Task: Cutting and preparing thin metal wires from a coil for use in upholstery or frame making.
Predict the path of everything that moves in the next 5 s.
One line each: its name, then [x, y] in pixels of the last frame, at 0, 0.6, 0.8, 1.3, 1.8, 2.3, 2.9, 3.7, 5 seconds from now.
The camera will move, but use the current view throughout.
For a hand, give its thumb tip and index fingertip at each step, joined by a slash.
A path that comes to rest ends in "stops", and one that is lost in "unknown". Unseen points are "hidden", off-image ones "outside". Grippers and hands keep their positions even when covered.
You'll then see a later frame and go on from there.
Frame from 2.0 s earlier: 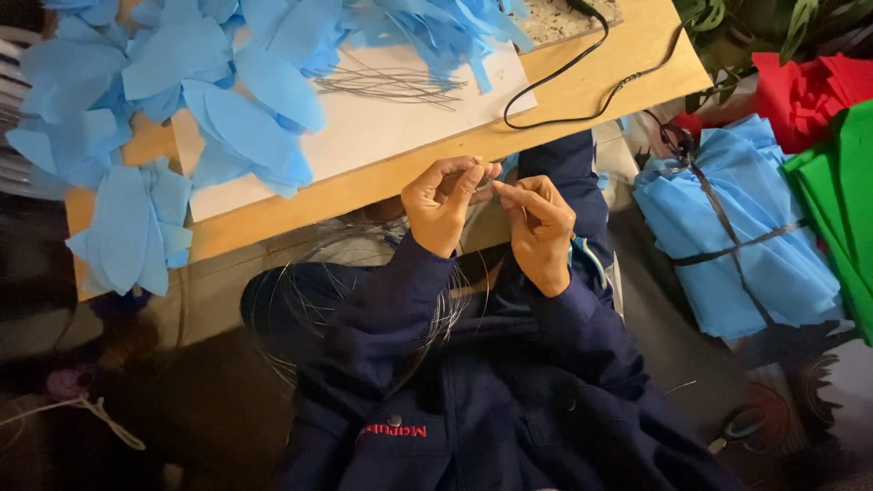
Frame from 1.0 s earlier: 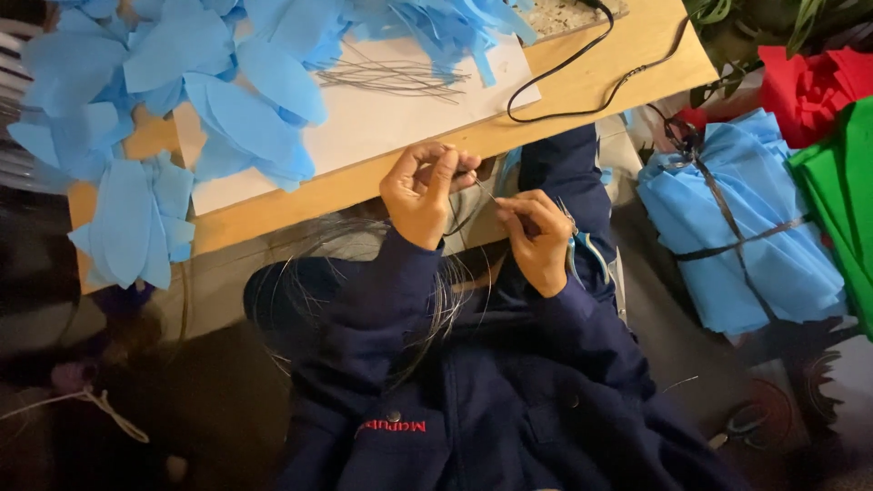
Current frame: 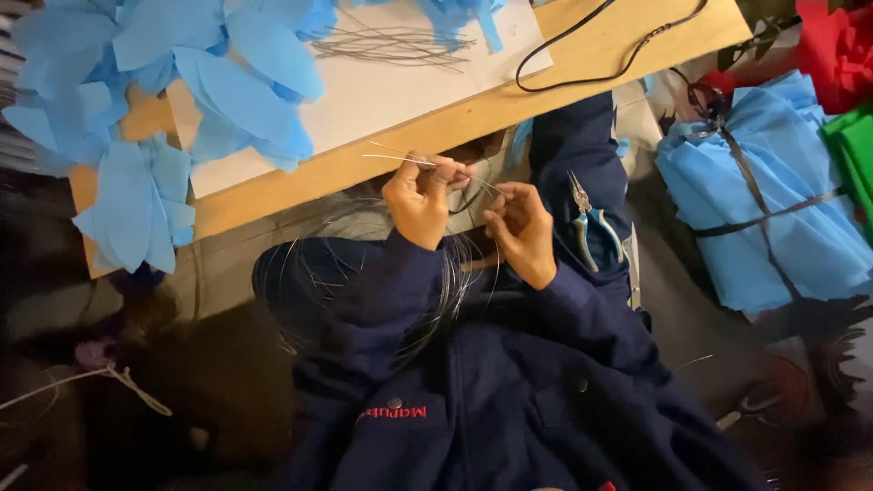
blue-handled needle-nose pliers: [588, 218] [588, 218] [588, 218] [588, 218] [588, 218] [588, 218] [580, 212] [515, 268] [491, 244]
left hand: [450, 158]/[452, 168] [443, 164]/[447, 168] [445, 165]/[448, 169] [458, 177]/[459, 183] [460, 188]/[461, 192] [482, 206]/[479, 209] [446, 208]/[446, 212] [429, 224]/[429, 229] [436, 243]/[434, 248]
right hand: [487, 211]/[498, 187] [525, 198]/[510, 186] [523, 203]/[504, 191] [498, 204]/[496, 197] [499, 215]/[504, 216] [499, 215]/[506, 215] [563, 248]/[586, 236] [521, 313]/[507, 296] [482, 286]/[493, 279]

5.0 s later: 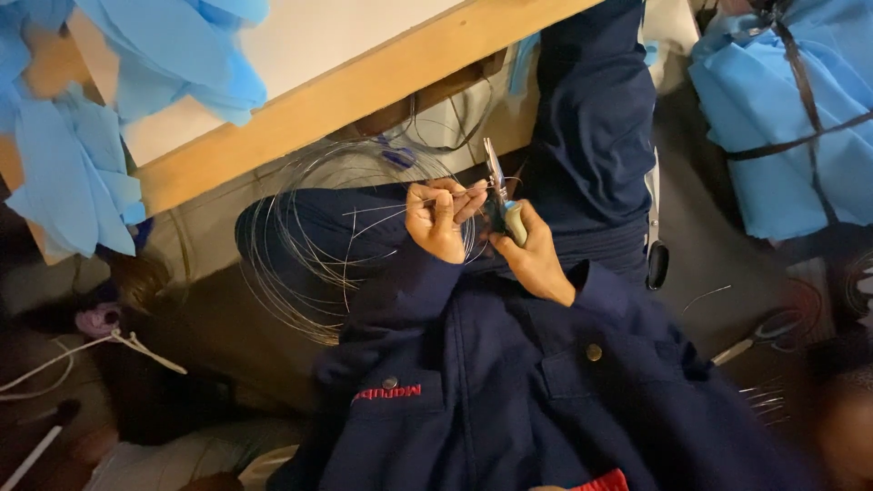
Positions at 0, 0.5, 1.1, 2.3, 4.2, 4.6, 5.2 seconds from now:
blue-handled needle-nose pliers: [503, 202] [509, 203] [512, 206] [529, 251] hidden [575, 164] [575, 164]
coil of thin metal wire: [357, 243] [357, 241] [363, 240] [364, 232] [352, 230] [351, 233] [339, 236]
short cut wire pieces: [402, 210] [405, 214] [407, 214] [523, 167] hidden hidden hidden
left hand: [439, 189]/[437, 193] [447, 194]/[446, 199] [454, 191]/[454, 199] [521, 162]/[522, 165] [522, 171]/[521, 188] [515, 170]/[516, 184] [503, 158]/[512, 153]
right hand: [493, 235]/[505, 227] [473, 229]/[487, 240] [490, 226]/[495, 235] [522, 283]/[507, 273] unknown

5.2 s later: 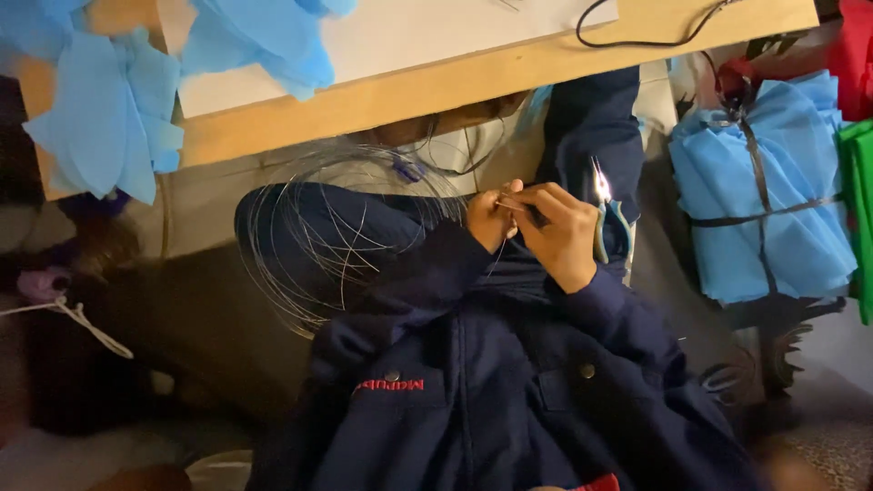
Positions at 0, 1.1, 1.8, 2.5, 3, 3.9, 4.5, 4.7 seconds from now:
coil of thin metal wire: [355, 237] [366, 226] [373, 222] [373, 226] [382, 230] [397, 237] stops
left hand: [514, 192]/[521, 189] [470, 373]/[586, 418] [477, 394]/[594, 433] [573, 186]/[564, 193] [582, 181]/[569, 200] [547, 133]/[554, 131] [535, 130]/[535, 123] [535, 131]/[534, 126]
right hand: [514, 198]/[515, 202] [578, 173]/[581, 176] [583, 174]/[584, 174] [601, 162]/[600, 171] [623, 146]/[612, 168] [627, 148]/[617, 114] [531, 147]/[526, 140] [536, 147]/[526, 143]

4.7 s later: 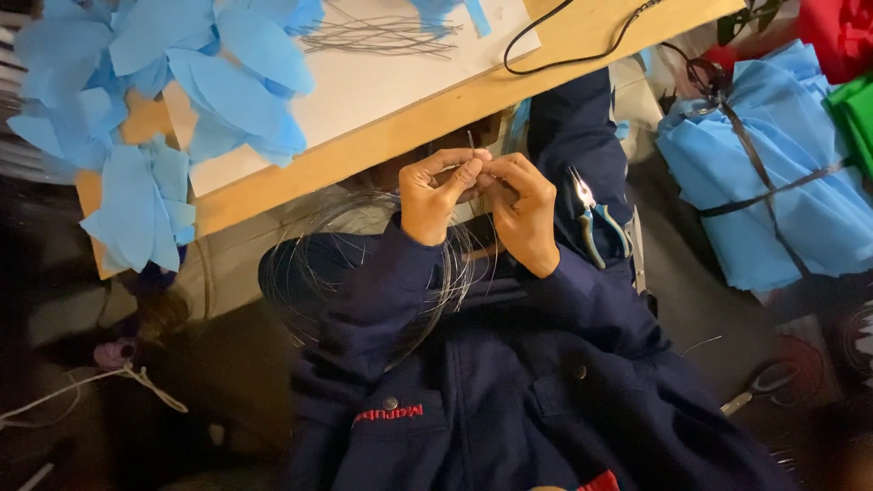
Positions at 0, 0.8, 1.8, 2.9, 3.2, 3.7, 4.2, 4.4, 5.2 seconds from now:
blue-handled needle-nose pliers: [592, 213] [592, 213] [592, 213] [592, 213] [592, 213] [592, 213] [592, 213] [583, 210] [513, 250]
left hand: [481, 159]/[480, 154] [480, 166]/[480, 161] [412, 121]/[414, 127] [495, 183]/[496, 188] [456, 168]/[462, 175] [468, 173]/[475, 176] [469, 204]/[477, 207] [462, 208]/[470, 211] [457, 214]/[464, 222]
right hand: [484, 172]/[473, 171] [485, 173]/[474, 175] [464, 196]/[464, 185] [504, 197]/[507, 197] [498, 224]/[499, 201] [552, 194]/[522, 191] [571, 219]/[595, 204] [563, 243]/[589, 231] [514, 285]/[508, 274]

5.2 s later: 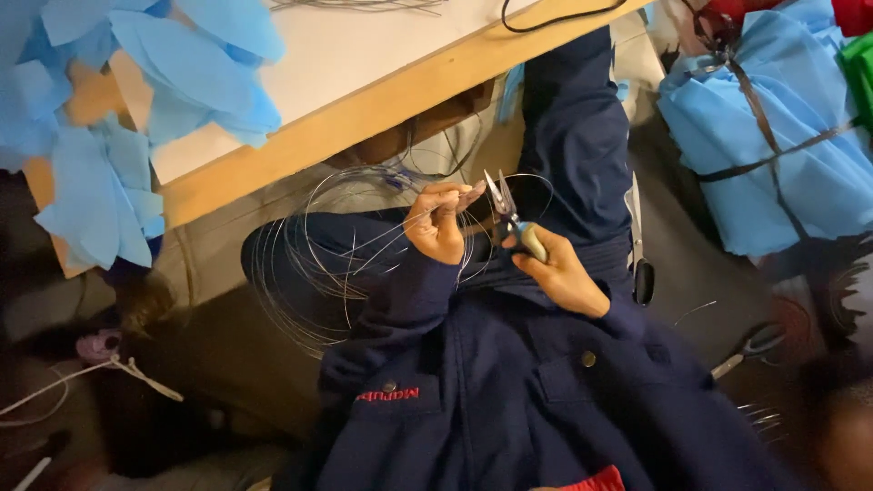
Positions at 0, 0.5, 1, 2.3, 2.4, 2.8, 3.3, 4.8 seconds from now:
blue-handled needle-nose pliers: [513, 224] [504, 205] [502, 205] [508, 211] [511, 213] [511, 206] [512, 214] [563, 171]
short cut wire pieces: [409, 225] [410, 231] [410, 234] [415, 238] [417, 239] [452, 262] [418, 217] [464, 202]
left hand: [455, 188]/[462, 196] [460, 191]/[469, 204] [461, 194]/[470, 206] [468, 200]/[475, 212] [468, 199]/[477, 209] [479, 200]/[494, 207] [466, 195]/[475, 206] [512, 240]/[506, 239]
right hand: [515, 261]/[508, 250] [497, 245]/[493, 236] [500, 242]/[499, 240] [488, 230]/[502, 245] [491, 227]/[501, 241] [493, 228]/[502, 238] [494, 224]/[506, 231] [471, 213]/[473, 209]

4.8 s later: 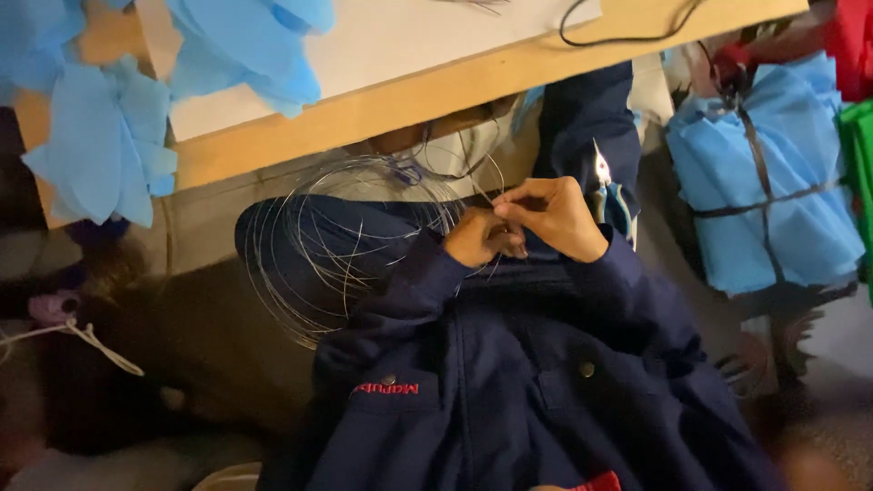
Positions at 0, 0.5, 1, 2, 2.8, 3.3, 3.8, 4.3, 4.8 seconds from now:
coil of thin metal wire: [357, 245] [350, 249] [350, 246] [350, 246] [371, 236] [370, 236] [369, 239] [374, 243] [388, 239]
left hand: [528, 246]/[521, 244] [456, 176]/[459, 179] [463, 186]/[462, 187] [492, 224]/[492, 223] [563, 212]/[568, 219] [555, 201]/[555, 219] [550, 186]/[542, 201] [553, 183]/[548, 206] [560, 176]/[557, 177]

